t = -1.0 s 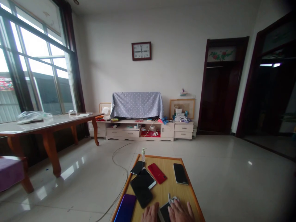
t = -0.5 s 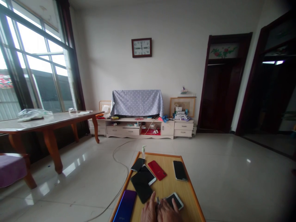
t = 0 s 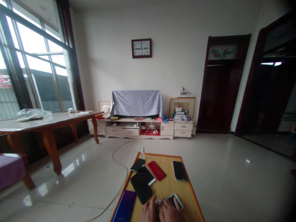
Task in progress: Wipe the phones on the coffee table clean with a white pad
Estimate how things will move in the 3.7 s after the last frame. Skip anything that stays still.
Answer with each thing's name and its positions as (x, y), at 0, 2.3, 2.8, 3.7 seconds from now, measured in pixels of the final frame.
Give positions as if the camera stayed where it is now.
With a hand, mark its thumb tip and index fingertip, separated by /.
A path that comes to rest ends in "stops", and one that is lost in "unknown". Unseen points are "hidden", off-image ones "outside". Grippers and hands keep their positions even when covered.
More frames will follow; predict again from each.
white cleaning pad: (159, 202) hidden (169, 204) (173, 201)
left hand: (158, 212)/(155, 196) outside/(157, 200) outside/(158, 203) outside/(158, 202)

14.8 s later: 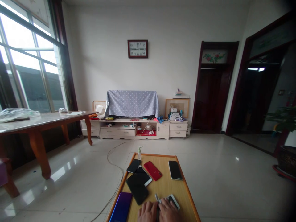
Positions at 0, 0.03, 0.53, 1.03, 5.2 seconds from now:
white cleaning pad: (159, 199) (160, 199) (157, 199) (154, 201) (170, 199)
left hand: (156, 216)/(158, 203) (157, 218)/(158, 203) (155, 214)/(157, 204) (153, 213)/(155, 200) outside/(157, 204)
right hand: (163, 212)/(157, 205) (164, 211)/(158, 204) (160, 212)/(155, 204) (158, 213)/(153, 205) (171, 212)/(168, 205)

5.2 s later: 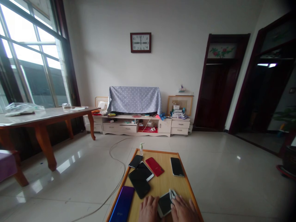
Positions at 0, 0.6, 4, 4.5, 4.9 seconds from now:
white cleaning pad: (172, 195) (169, 200) (170, 197) (170, 195) (164, 197)
left hand: outside/(159, 199) outside/(160, 199) (161, 221)/(158, 196) outside/(157, 197) (156, 216)/(155, 194)
right hand: (173, 207)/(170, 201) (171, 214)/(168, 206) (170, 207)/(167, 204) (169, 203)/(167, 200) unknown

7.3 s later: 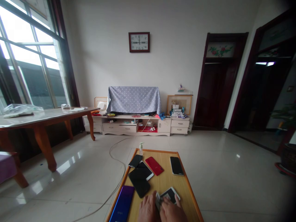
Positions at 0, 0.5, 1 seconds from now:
white cleaning pad: (159, 199) (166, 197) (172, 196)
left hand: (159, 211)/(156, 193) (155, 213)/(155, 193) (161, 219)/(157, 193)

